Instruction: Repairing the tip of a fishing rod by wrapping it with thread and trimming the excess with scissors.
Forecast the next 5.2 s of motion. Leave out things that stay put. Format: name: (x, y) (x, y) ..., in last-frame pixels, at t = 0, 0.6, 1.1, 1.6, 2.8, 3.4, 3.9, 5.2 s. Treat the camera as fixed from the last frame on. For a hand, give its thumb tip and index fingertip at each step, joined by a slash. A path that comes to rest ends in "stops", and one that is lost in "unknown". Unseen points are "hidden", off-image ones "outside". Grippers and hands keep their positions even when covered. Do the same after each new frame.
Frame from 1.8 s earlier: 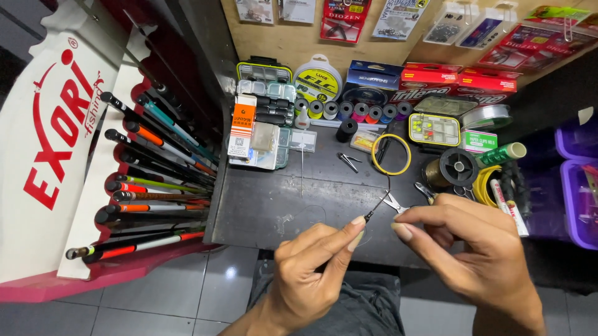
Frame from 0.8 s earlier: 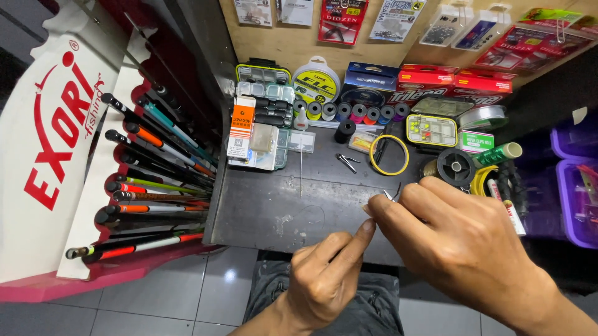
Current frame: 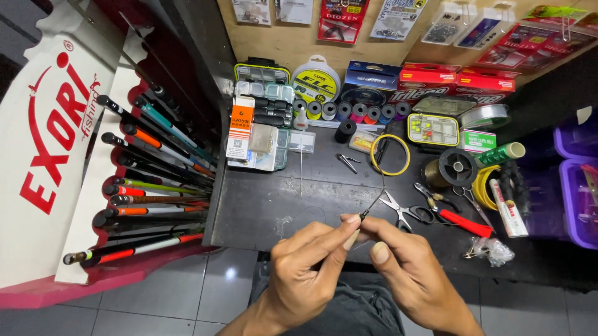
thin black fishing rod tip: (364, 214) (361, 213) (368, 224) (364, 216) (369, 228) (374, 228) (375, 231) (378, 233)
fine wrapping thread: (362, 241) (366, 241) (375, 227) (374, 236) (376, 229) hidden hidden hidden
left hand: (345, 238)/(357, 220) (347, 238)/(352, 217) (352, 246)/(358, 214) (354, 241)/(356, 218) (361, 253)/(355, 247) (355, 251)/(369, 242) (365, 254)/(366, 249) (370, 258)/(367, 236)
right hand: (376, 251)/(347, 218) (389, 240)/(379, 239) (394, 240)/(383, 233) (400, 252)/(392, 251) (393, 243)/(382, 231) (392, 241)/(384, 209) (398, 240)/(387, 204) (402, 245)/(390, 205)

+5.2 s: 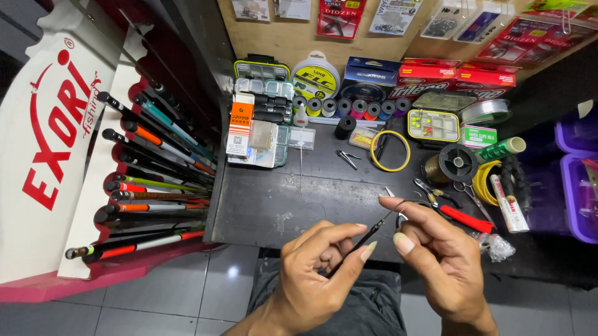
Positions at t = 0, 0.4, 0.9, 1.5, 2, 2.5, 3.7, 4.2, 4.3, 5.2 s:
thin black fishing rod tip: (376, 227) (379, 223) (371, 216) (373, 216) (376, 221) (366, 210) (361, 202) (372, 193) (373, 191) (382, 186)
fine wrapping thread: hidden hidden (387, 212) (382, 216) (395, 189) (398, 208) (408, 237) (411, 226) (412, 227) (405, 198)
left hand: (367, 251)/(364, 230) (362, 246)/(369, 230) (351, 237)/(365, 224) (351, 238)/(366, 223) (353, 242)/(368, 228) (343, 232)/(358, 217) (349, 228)/(355, 209) (361, 220)/(366, 200) (363, 218)/(368, 198) (370, 215)/(376, 194)
right hand: (400, 238)/(387, 199) (397, 236)/(384, 198) (408, 220)/(411, 229) (396, 223)/(396, 232) (419, 167)/(424, 170) (441, 209)/(441, 210) (463, 267)/(459, 263) (461, 256)/(454, 254) (460, 259)/(454, 259) (450, 212)/(435, 179)

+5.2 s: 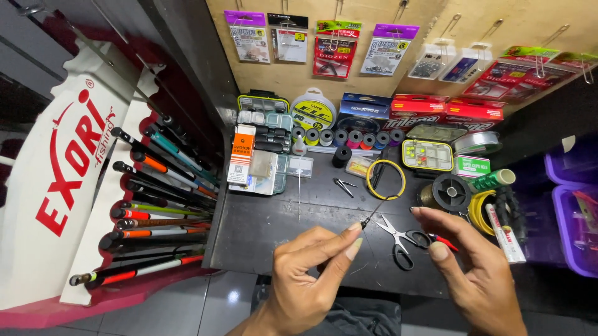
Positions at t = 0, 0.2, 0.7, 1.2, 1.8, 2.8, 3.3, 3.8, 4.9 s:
thin black fishing rod tip: (365, 222) (371, 227) (371, 229) (369, 227) (370, 237) (373, 244) (376, 247) (372, 243) (363, 235)
fine wrapping thread: (387, 233) (383, 237) (389, 247) (403, 249) (403, 252) (403, 256) (402, 259) (403, 258) (370, 240)
left hand: (355, 249)/(360, 229) (360, 252)/(366, 233) (361, 255)/(365, 236) (357, 252)/(363, 231) (352, 256)/(367, 234) (365, 267)/(359, 270) (365, 270)/(365, 272) (364, 262)/(360, 240) (348, 258)/(355, 241)
right hand: (433, 246)/(421, 213) (422, 274)/(373, 219) (423, 265)/(412, 266) (444, 269)/(440, 268) (441, 268)/(439, 267) (437, 269)/(437, 269) (434, 273)/(434, 271) (437, 272)/(436, 272) (377, 254)/(373, 258)

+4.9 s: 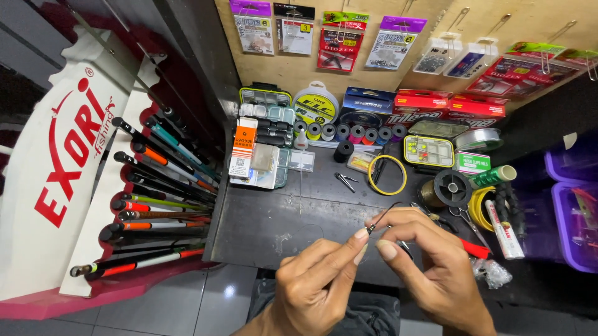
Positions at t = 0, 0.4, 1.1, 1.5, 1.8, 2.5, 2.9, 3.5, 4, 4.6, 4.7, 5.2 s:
thin black fishing rod tip: (371, 228) (366, 224) (364, 221) (369, 224) (372, 226) (374, 232) (371, 232) (372, 239) (374, 244) (378, 245) stops
fine wrapping thread: (377, 233) (375, 234) (361, 243) (376, 231) (379, 229) (383, 239) (384, 241) (386, 244) (386, 245) stops
left hand: (354, 251)/(363, 234) (351, 246)/(359, 229) (349, 244)/(357, 226) (350, 248)/(361, 232) (353, 249)/(364, 232) (360, 254)/(367, 237) (360, 257)/(366, 235) (357, 257)/(369, 235) (370, 267)/(359, 265) (363, 263)/(376, 266) (373, 271)/(373, 256) (371, 268)/(371, 268)
right hand: (384, 247)/(379, 251) (386, 259)/(384, 246) (383, 276)/(356, 259) (386, 235)/(373, 232) (389, 233)/(385, 229) (399, 248)/(402, 193) (411, 254)/(413, 194) (415, 253)/(419, 195) (415, 256)/(418, 197) (410, 255)/(413, 195) stops

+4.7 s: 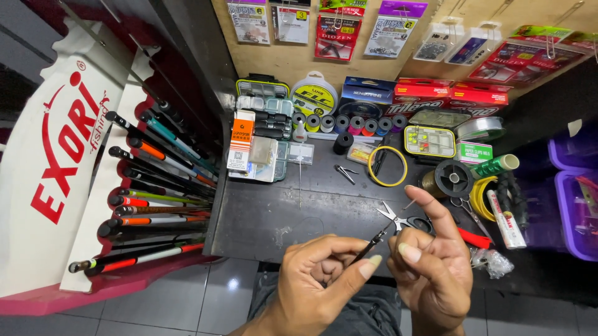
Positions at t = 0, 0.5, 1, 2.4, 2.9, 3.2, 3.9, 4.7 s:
thin black fishing rod tip: (377, 239) (378, 243) (379, 242) (372, 222) (384, 232) (363, 230) (365, 230) (370, 231)
fine wrapping thread: (387, 241) (386, 242) (386, 242) hidden (404, 207) (411, 210) (389, 215) (375, 250)
left hand: (372, 265)/(372, 250) (369, 262)/(370, 262) (368, 261)/(368, 239) (360, 246)/(367, 227) (373, 256)/(379, 238) (354, 255)/(357, 236) (357, 255)/(361, 236) (362, 257)/(366, 239)
right hand: (412, 249)/(412, 188) (408, 250)/(410, 190) (407, 248)/(408, 187) (523, 292)/(401, 197) (473, 164)/(418, 196) (473, 160)/(456, 183) (416, 216)/(409, 207) (384, 265)/(383, 266)

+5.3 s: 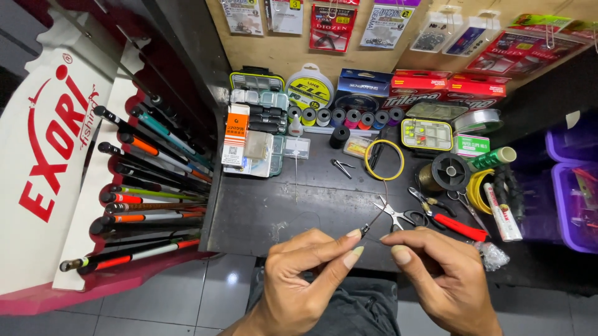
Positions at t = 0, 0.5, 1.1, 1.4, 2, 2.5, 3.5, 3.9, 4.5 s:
thin black fishing rod tip: (364, 229) (364, 228) (365, 234) (359, 232) (360, 235) (359, 237) (365, 245) (368, 247) (372, 249)
fine wrapping thread: (374, 237) (384, 258) (387, 249) (391, 250) (398, 251) (398, 251) (399, 254) stops
left hand: (355, 254)/(358, 236) (354, 254)/(359, 236) (353, 257)/(360, 238) (347, 258)/(353, 236) (345, 259)/(353, 231) (353, 264)/(344, 260) (353, 266)/(360, 267) (360, 271)/(353, 269) (355, 266)/(371, 270)
right hand: (397, 250)/(385, 244) (418, 283)/(415, 278) (418, 266)/(414, 263) (437, 279)/(425, 268) (440, 272)/(441, 269) (437, 269)/(442, 265) (430, 269)/(435, 266) stops

